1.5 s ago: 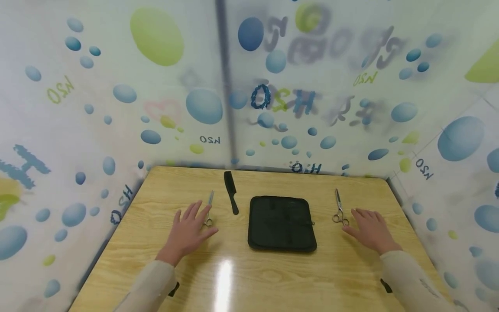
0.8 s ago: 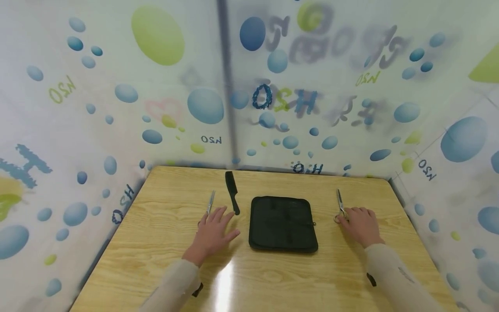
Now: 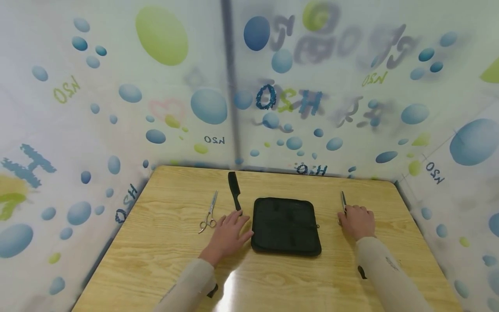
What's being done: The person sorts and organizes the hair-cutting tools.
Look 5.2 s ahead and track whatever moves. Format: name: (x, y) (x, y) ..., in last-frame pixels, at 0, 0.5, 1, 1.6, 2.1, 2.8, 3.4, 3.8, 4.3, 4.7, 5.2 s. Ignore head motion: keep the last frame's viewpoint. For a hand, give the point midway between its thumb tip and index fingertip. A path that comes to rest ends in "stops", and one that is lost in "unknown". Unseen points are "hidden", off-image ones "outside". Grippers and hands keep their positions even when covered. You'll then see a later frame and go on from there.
silver thinning scissors: (345, 209) (345, 210) (344, 209) (341, 209) (339, 215) (337, 215) (332, 214) (325, 211) (313, 211) (302, 212) (288, 212)
left hand: (246, 225) (247, 226) (247, 226) (246, 226) (247, 227) (247, 228) (247, 228) (251, 230) (263, 231) (277, 227) (282, 222)
right hand: (339, 213) (342, 211) (342, 213) (341, 216) (339, 222) (336, 224) (331, 220) (323, 215) (311, 213) (299, 213) (284, 210)

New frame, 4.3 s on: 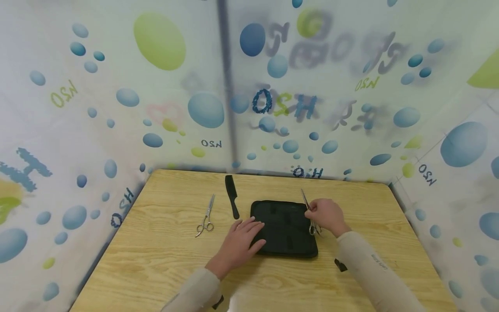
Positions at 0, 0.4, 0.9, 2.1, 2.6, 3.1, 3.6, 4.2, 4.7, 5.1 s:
silver thinning scissors: (310, 212) (298, 214) (285, 214) (277, 213) (276, 214) (271, 216) (261, 213) (251, 215) (248, 216) (246, 217)
left hand: (260, 233) (274, 229) (279, 224) (272, 225) (270, 225) (265, 225) (253, 223) (242, 225) (240, 224) (237, 224)
right hand: (307, 215) (296, 215) (280, 212) (272, 216) (271, 217) (274, 217) (285, 218) (301, 216) (306, 224) (303, 230)

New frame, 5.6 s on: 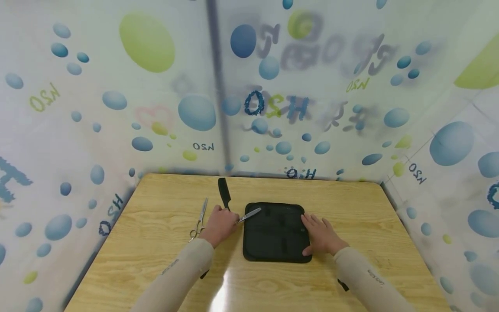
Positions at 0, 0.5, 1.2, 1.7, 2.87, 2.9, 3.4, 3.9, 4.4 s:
silver thinning scissors: (241, 219) (241, 217) (244, 215) (245, 214) (253, 212) (253, 212) (256, 212) stops
left hand: (231, 226) (233, 220) (235, 217) (237, 216) (245, 213) stops

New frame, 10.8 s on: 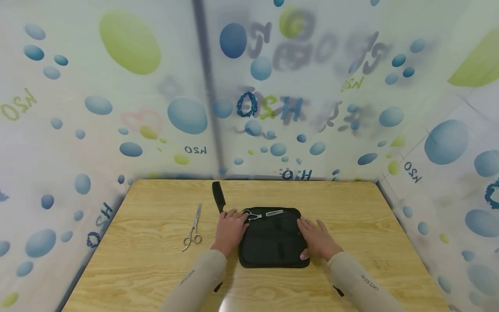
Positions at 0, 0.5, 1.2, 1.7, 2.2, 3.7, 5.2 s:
left hand: (244, 219) (247, 218) (247, 217) (250, 218) (250, 218) (253, 217) (214, 221)

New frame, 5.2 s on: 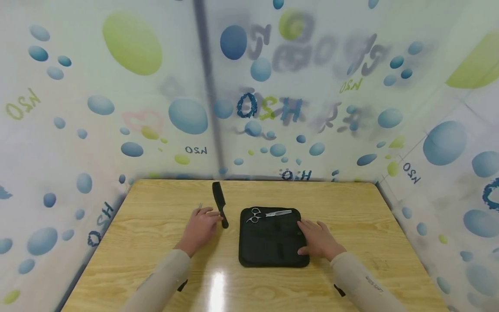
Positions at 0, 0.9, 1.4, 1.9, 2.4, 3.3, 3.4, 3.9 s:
left hand: (214, 221) (188, 222) (190, 228) (192, 231) (195, 230) (201, 232) stops
right hand: (294, 237) (302, 234) (306, 234) stops

